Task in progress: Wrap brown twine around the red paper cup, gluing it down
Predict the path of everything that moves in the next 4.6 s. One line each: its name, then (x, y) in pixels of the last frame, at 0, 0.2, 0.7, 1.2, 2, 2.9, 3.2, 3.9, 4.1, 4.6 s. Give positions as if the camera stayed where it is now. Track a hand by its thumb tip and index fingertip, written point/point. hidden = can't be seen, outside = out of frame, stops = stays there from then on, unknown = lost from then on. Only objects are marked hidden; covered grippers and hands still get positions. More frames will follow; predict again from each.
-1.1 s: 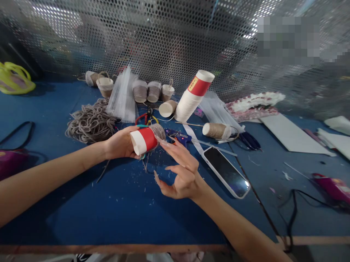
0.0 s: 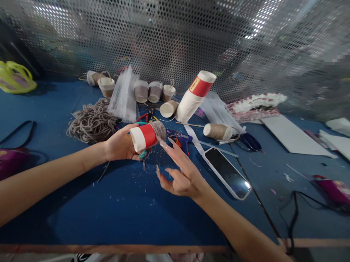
red and white paper cup: (147, 136) (146, 135) (146, 133) (146, 132) (145, 132) (155, 145) (159, 149) (141, 133) (133, 136) (147, 140)
brown twine: (159, 131) (159, 130) (158, 129) (158, 129) (157, 129) (165, 137) (167, 139) (141, 139) (138, 137) (147, 134)
left hand: (140, 124)/(150, 138) (139, 123)/(150, 139) (139, 122)/(150, 138) (140, 124)/(152, 138) (140, 125)/(148, 138) (144, 129)/(158, 146) (145, 138)/(161, 149) (151, 150)/(144, 122) (149, 148)/(141, 122) (150, 156)/(155, 142)
right hand: (161, 170)/(162, 176) (160, 169)/(161, 175) (162, 169)/(166, 173) (160, 169)/(164, 171) (163, 168)/(166, 171) (158, 168)/(182, 137) (154, 171)/(180, 137) (170, 154)/(185, 137) (178, 140)/(194, 140) (170, 142)/(181, 147)

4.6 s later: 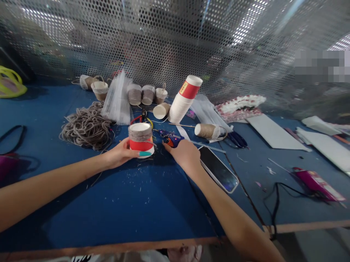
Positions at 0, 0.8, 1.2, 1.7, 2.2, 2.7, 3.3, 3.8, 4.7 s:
blue hot glue gun: (173, 140) (179, 132) (175, 134) (175, 134) (176, 134) (178, 133) (179, 133) (183, 134) (176, 135)
brown twine: (141, 135) (139, 132) (140, 132) (139, 131) (139, 130) (137, 130) (137, 130) (137, 125) (152, 140)
left hand: (144, 155)/(149, 142) (141, 150)/(147, 140) (140, 150)/(147, 140) (140, 150)/(147, 140) (139, 150)/(147, 139) (139, 150)/(145, 138) (139, 150)/(145, 138) (138, 144)/(141, 131) (135, 134)/(144, 138)
right hand: (163, 142)/(174, 146) (171, 142)/(180, 141) (171, 146)/(178, 144) (172, 146)/(179, 145) (173, 145)/(180, 145) (175, 144)/(182, 144) (176, 143)/(183, 145) (172, 137)/(185, 141) (157, 163)/(161, 157)

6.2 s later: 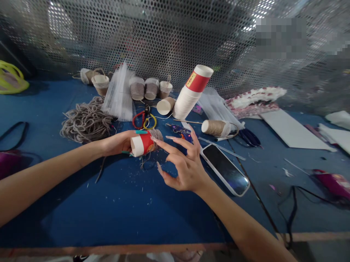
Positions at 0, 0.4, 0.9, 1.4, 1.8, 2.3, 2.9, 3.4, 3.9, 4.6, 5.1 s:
red and white paper cup: (145, 143) (145, 141) (144, 138) (144, 136) (143, 135) (143, 135) (144, 136) (143, 135) (145, 138) (150, 148) (152, 140)
brown twine: (156, 138) (156, 137) (155, 135) (154, 133) (154, 133) (153, 132) (155, 133) (153, 132) (155, 134) (153, 139) (153, 134)
left hand: (142, 131)/(150, 137) (141, 130)/(148, 139) (139, 127)/(147, 136) (138, 125)/(146, 136) (136, 124)/(145, 136) (134, 123)/(143, 135) (137, 125)/(146, 135) (135, 124)/(144, 135) (139, 127)/(149, 135) (141, 160)/(154, 149) (150, 157)/(155, 140)
right hand: (161, 165)/(166, 165) (164, 166)/(168, 170) (165, 170)/(168, 172) (163, 167)/(165, 168) (161, 168)/(163, 169) (159, 167)/(161, 167) (161, 161)/(163, 163) (161, 163)/(164, 167) (159, 164)/(162, 164) (152, 167)/(175, 142) (154, 159)/(170, 141)

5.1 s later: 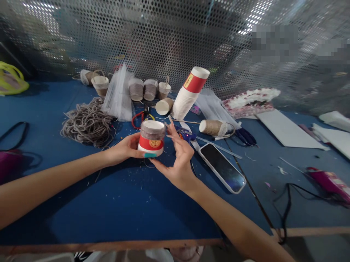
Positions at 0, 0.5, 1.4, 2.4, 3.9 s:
red and white paper cup: (151, 139) (142, 135) (143, 132) (143, 135) (142, 132)
blue hot glue gun: (185, 135) (185, 135) (183, 131) (177, 134) (182, 131)
brown twine: (152, 133) (142, 129) (142, 124) (141, 126) (139, 123)
left hand: (149, 155)/(154, 139) (149, 148)/(152, 137) (142, 143)/(149, 134) stops
right hand: (153, 157)/(169, 139) (152, 162)/(163, 145) (177, 137)/(189, 132) (171, 144)/(189, 144) (178, 142)/(192, 141)

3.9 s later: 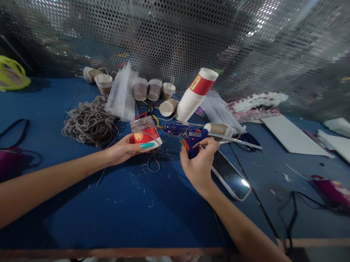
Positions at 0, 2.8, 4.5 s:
red and white paper cup: (145, 135) (145, 143) (143, 140)
blue hot glue gun: (187, 135) (184, 142) (184, 142)
brown twine: (143, 125) (157, 139) (156, 135)
left hand: (146, 147)/(151, 138) (141, 131)/(149, 139) (139, 126)/(148, 137)
right hand: (182, 145)/(198, 145) (167, 172)/(171, 177) (159, 170)/(162, 167)

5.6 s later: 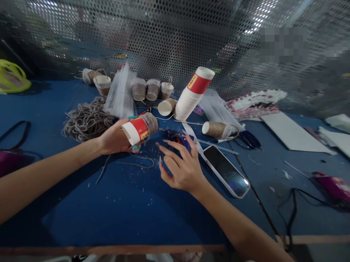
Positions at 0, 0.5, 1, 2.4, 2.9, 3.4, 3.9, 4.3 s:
brown twine: (150, 123) (139, 115) (135, 123) (139, 125) (140, 126) stops
left hand: (134, 119)/(144, 133) (138, 131)/(138, 122) (139, 139)/(144, 127) (142, 141)/(146, 132) stops
right hand: (162, 160)/(163, 161) (146, 211)/(132, 212) (170, 176)/(158, 163) (178, 140)/(185, 143) (176, 144)/(193, 141) (174, 145)/(191, 143) (176, 145)/(191, 143) (178, 144)/(193, 142)

